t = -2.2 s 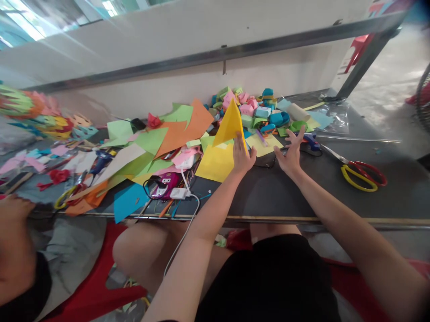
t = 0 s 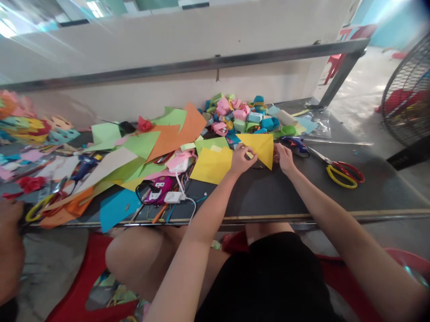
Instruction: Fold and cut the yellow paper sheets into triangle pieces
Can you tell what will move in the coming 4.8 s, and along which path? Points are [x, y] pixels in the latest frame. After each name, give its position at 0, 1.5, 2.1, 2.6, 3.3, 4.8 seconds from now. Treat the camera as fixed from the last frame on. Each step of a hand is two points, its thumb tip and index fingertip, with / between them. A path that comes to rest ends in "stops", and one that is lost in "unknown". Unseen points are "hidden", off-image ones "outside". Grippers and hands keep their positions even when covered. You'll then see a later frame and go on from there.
left hand: [256, 155]/[252, 156] [258, 153]/[253, 153] [262, 155]/[258, 159] [256, 144]/[251, 150] [254, 145]/[250, 153] [254, 148]/[245, 157]
right hand: [275, 144]/[270, 150] [261, 154]/[269, 162] [262, 161]/[260, 156] [265, 150]/[267, 151] [279, 142]/[275, 143] [265, 148]/[266, 152]

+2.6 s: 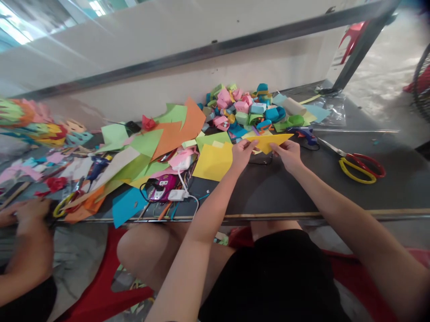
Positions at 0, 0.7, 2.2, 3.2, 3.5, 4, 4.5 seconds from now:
folded yellow paper triangle: [267, 141] [266, 143] [259, 143] [246, 138] [252, 140] [252, 139] [256, 130]
left hand: [258, 138]/[254, 145] [256, 139]/[253, 148] [257, 142]/[248, 151] [246, 142]/[242, 150] [250, 143]/[244, 150] [255, 146]/[250, 150] [262, 144]/[260, 146]
right hand: [268, 144]/[271, 144] [284, 135]/[280, 135] [268, 141]/[270, 145] [284, 133]/[273, 154] [263, 148]/[264, 156] [264, 148]/[265, 156] [268, 143]/[266, 152]

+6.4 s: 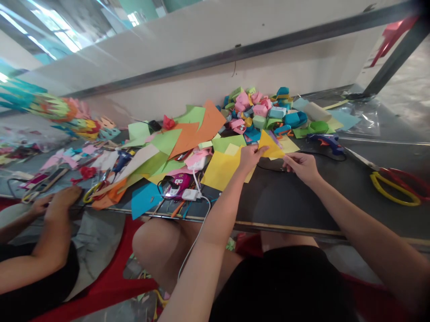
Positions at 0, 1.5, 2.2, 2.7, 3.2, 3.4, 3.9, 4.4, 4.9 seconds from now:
folded yellow paper triangle: [270, 147] [272, 148] [268, 144] [269, 145] [269, 144] [270, 140] [272, 136] [276, 134] [273, 137]
left hand: [270, 144]/[257, 157] [270, 142]/[262, 157] [273, 152]/[266, 151] [274, 150]/[267, 152] [267, 143]/[262, 148] [265, 138]/[262, 145] [289, 151]/[282, 158] [280, 145]/[273, 154] [267, 144]/[259, 153]
right hand: [282, 156]/[284, 164] [285, 149]/[286, 159] [285, 150]/[288, 160] [287, 151]/[290, 161] [278, 158]/[280, 167] [283, 151]/[283, 161] [286, 152]/[286, 164] [287, 153]/[285, 163] [290, 149]/[289, 158]

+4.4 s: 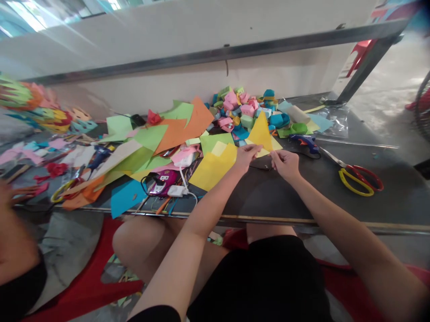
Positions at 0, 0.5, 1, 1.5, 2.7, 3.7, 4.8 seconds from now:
folded yellow paper triangle: [261, 133] [258, 136] [262, 148] [260, 146] [263, 145] [260, 147] [247, 139]
left hand: [264, 144]/[258, 152] [253, 143]/[245, 150] [265, 153]/[258, 157] [259, 141]/[251, 151] [265, 148]/[259, 149] [256, 143]/[251, 156] [237, 136]/[237, 148]
right hand: [269, 151]/[268, 160] [273, 147]/[272, 156] [264, 154]/[267, 162] [274, 145]/[275, 144] [269, 150]/[275, 146] [274, 146]/[276, 143] [275, 149]/[274, 142]

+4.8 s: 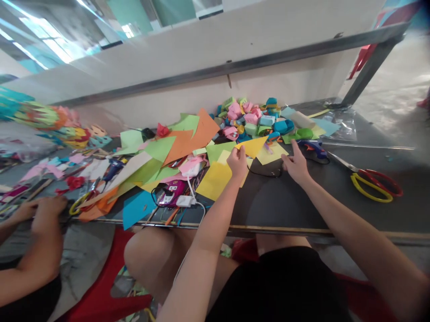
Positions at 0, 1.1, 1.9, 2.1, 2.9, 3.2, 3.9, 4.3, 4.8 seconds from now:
folded yellow paper triangle: [252, 147] [259, 157] [264, 149] [267, 151] [273, 151] [267, 149] [271, 149] [265, 148] [267, 152]
left hand: [242, 145]/[242, 156] [248, 145]/[249, 151] [264, 148]/[262, 164] [266, 151]/[263, 166] [273, 156]/[267, 167] [267, 152]/[265, 163] [272, 158]/[270, 164] [266, 154]/[263, 157] [269, 157]/[266, 165]
right hand: [281, 155]/[279, 148] [270, 161]/[273, 169] [277, 154]/[276, 164] [278, 153]/[280, 164] [274, 150]/[275, 168] [276, 152]/[277, 164] [283, 151]/[285, 155] [274, 159]/[275, 163] [276, 156]/[277, 164]

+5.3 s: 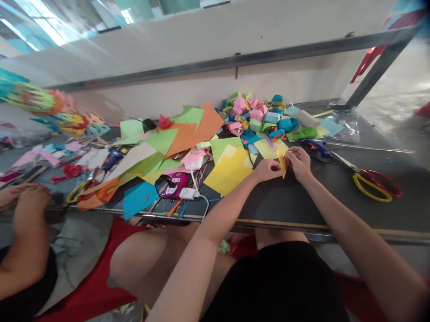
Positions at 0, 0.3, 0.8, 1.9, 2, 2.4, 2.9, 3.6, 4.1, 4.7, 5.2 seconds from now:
folded yellow paper triangle: [282, 162] [282, 156] [284, 161] [280, 170] [280, 170] [276, 163] [272, 159] [279, 158] stops
left hand: [285, 172]/[277, 175] [278, 165]/[270, 172] [285, 170]/[277, 176] [280, 161]/[279, 163] [279, 161]/[279, 163] [275, 153]/[272, 158] [265, 154]/[268, 150] [271, 156]/[273, 152] [273, 154]/[273, 156] [269, 157]/[275, 158] [276, 158]/[275, 155]
right hand: [286, 152]/[291, 151] [290, 150]/[293, 148] [290, 149]/[301, 142] [290, 150]/[285, 161] [292, 149]/[284, 159] [274, 160]/[278, 164] [272, 161]/[279, 168] [279, 157]/[279, 160] [281, 153]/[281, 158] [280, 154]/[279, 157] [281, 154]/[283, 155]

